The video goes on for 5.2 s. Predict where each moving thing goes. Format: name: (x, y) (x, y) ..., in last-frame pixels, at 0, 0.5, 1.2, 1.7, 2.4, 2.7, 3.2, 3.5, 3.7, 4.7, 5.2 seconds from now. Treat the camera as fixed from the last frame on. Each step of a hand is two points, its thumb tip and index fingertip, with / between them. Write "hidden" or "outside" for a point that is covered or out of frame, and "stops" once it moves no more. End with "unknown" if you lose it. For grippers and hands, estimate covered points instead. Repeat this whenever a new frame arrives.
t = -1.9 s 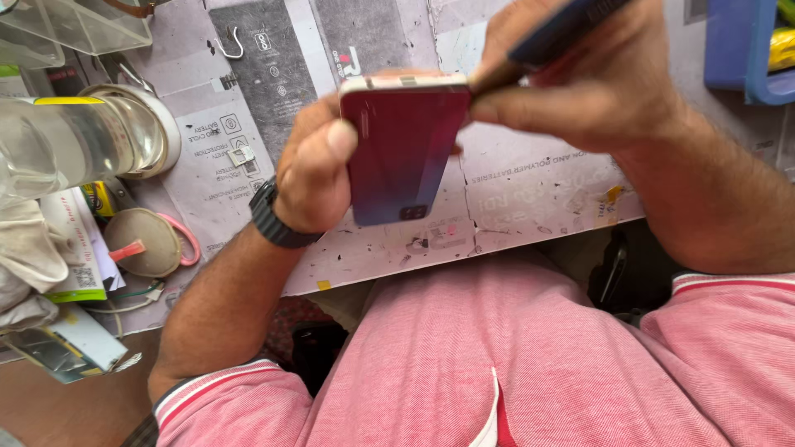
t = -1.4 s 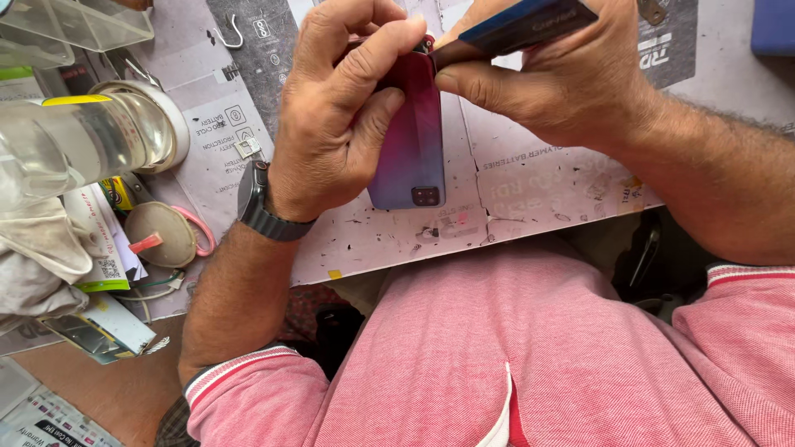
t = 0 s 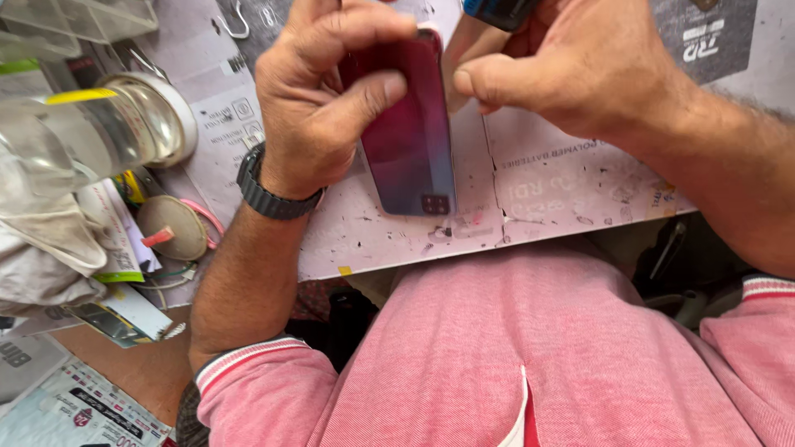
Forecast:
red and blue smartphone: (406, 124) (419, 121) (404, 118) (395, 117) (391, 121) (394, 121) (393, 121) (393, 121) (393, 121) (412, 134) (412, 145)
metal pry tool with blue and black handle: (489, 15) (471, 30) (451, 48) (435, 59) (437, 82) (439, 78) (446, 91) (451, 101) (441, 84) (521, 45) (508, 87)
left hand: (400, 78)/(396, 39) (372, 61)/(404, 28) (289, 39)/(388, 32) (260, 36)/(350, 11) (275, 24)/(387, 39) (285, 22)/(387, 43) unknown
right hand: (463, 77)/(457, 59) (475, 41)/(465, 40) (451, 74)/(436, 56) (452, 78)/(436, 63) (447, 90)/(446, 81) (448, 86)/(449, 80) unknown

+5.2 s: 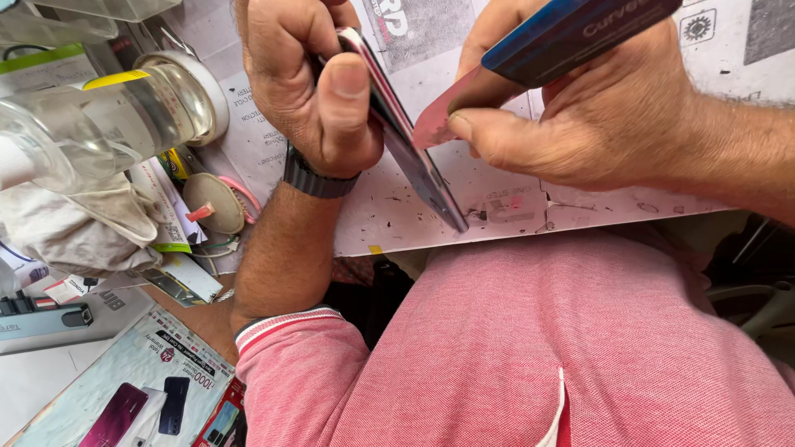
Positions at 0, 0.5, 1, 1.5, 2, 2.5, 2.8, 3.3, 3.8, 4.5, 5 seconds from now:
red and blue smartphone: (405, 139) (416, 132) (417, 141) (414, 140) (396, 123) (424, 155) (434, 156) (412, 167) (409, 171) (413, 180) (408, 183)
metal pry tool with blue and black handle: (519, 62) (516, 49) (504, 55) (496, 44) outside outside outside outside outside (578, 26) (548, 7)
left hand: (348, 74)/(330, 54) (352, 54)/(337, 45) (361, 42)/(366, 37) (362, 55)/(349, 38) (351, 62)/outside (390, 112)/(407, 37) (406, 110)/(419, 55) (342, 159)/(450, 59) (374, 133)/(477, 121) (381, 158)/(486, 118) (383, 163)/(487, 93)
right hand: (461, 122)/(446, 120) (471, 107)/(464, 104) (465, 114)/(469, 109) (454, 104)/(451, 85) (449, 15)/(436, 8) (451, 13)/(448, 7) (442, 50)/(440, 28) (454, 51)/(449, 29) (467, 78)/(461, 25) (463, 100)/(472, 54) (447, 108)/(454, 67)

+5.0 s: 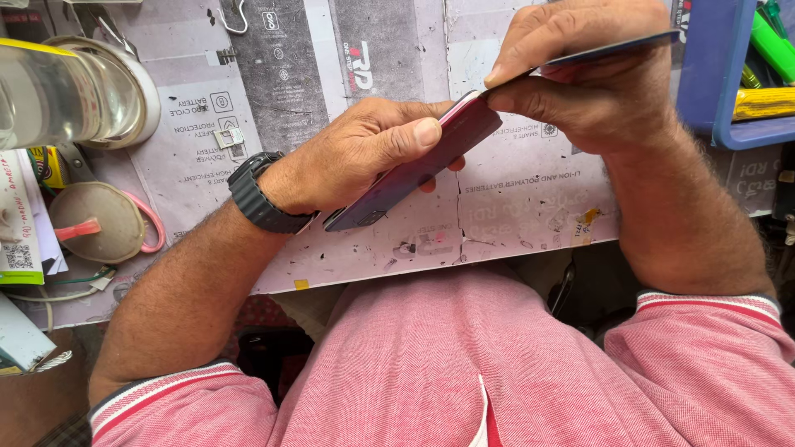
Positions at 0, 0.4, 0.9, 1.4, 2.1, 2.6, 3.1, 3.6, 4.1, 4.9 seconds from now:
metal pry tool with blue and black handle: (571, 60) (576, 77) (572, 67) (580, 76) (582, 111) (579, 118) (573, 127) (580, 85) (572, 101) (603, 96)
left hand: (434, 129)/(475, 122) (442, 136)/(482, 115) (442, 136)/(484, 119) (453, 148)/(482, 119) (461, 154)/(486, 123) (464, 154)/(489, 122) (462, 153)/(484, 127) (450, 153)/(480, 122) (451, 157)/(484, 130) (430, 158)/(475, 120)
right hand: (482, 107)/(501, 80) (486, 109)/(501, 85) (485, 113)/(499, 86) (496, 123)/(508, 95) (486, 129)/(500, 104) (487, 132)/(500, 108) (488, 139)/(491, 115) (513, 115)/(517, 92) (497, 127)/(510, 99) (534, 116)/(541, 90)

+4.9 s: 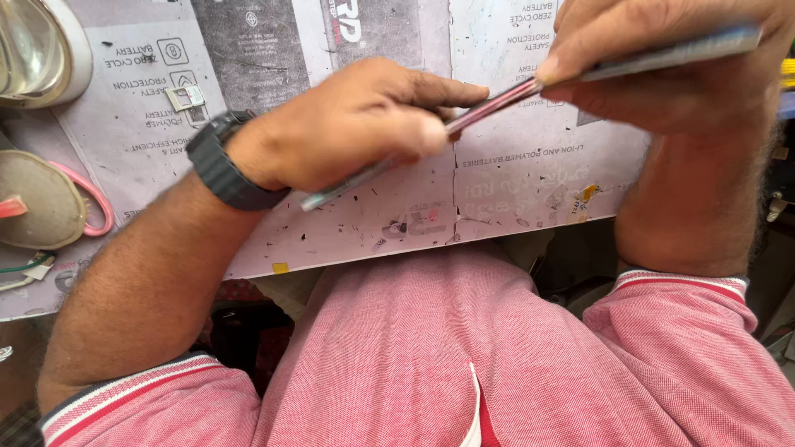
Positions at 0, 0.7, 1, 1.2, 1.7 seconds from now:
red and blue smartphone: (422, 143) (341, 17) (330, 0) outside outside
metal pry tool with blue and black handle: (631, 62) (507, 38) outside outside outside
left hand: (435, 129)/(481, 89) outside unknown
right hand: (550, 84)/(562, 53) (459, 69)/(473, 59) (451, 41)/(456, 27) (432, 44)/(431, 31) (416, 37)/(410, 24)

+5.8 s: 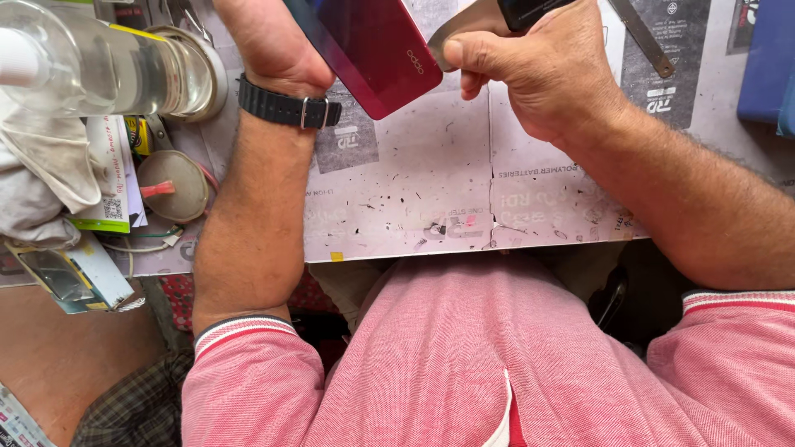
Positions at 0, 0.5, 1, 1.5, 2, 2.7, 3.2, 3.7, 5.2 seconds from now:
metal pry tool with blue and black handle: (509, 10) (518, 14) (521, 17) (523, 22) (525, 27) (498, 28) (498, 31) (492, 32) (496, 14)
right hand: (455, 46)/(461, 33) (452, 47)/(456, 38) (454, 45)/(460, 45) (459, 46)/(468, 47) (459, 35)/(469, 37) (458, 84)/(460, 101) (446, 63)/(455, 99) (444, 59)/(466, 102) (462, 34)/(464, 61)

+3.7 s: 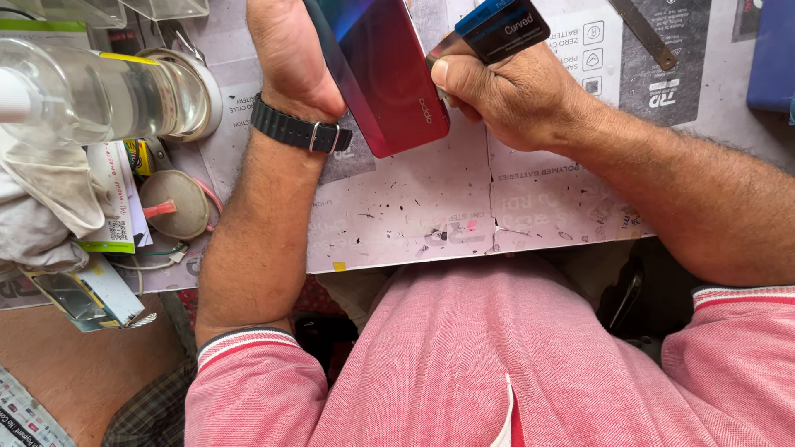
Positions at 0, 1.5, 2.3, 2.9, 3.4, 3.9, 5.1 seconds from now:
metal pry tool with blue and black handle: (482, 37) (485, 18) (480, 24) (477, 33) (485, 28) (474, 42) (490, 33)
right hand: (434, 68)/(460, 108) (451, 42)/(455, 67) (450, 50)/(456, 74) (447, 55)/(463, 89) (454, 45)/(454, 74) (446, 60)/(467, 96) (458, 47)/(458, 74)

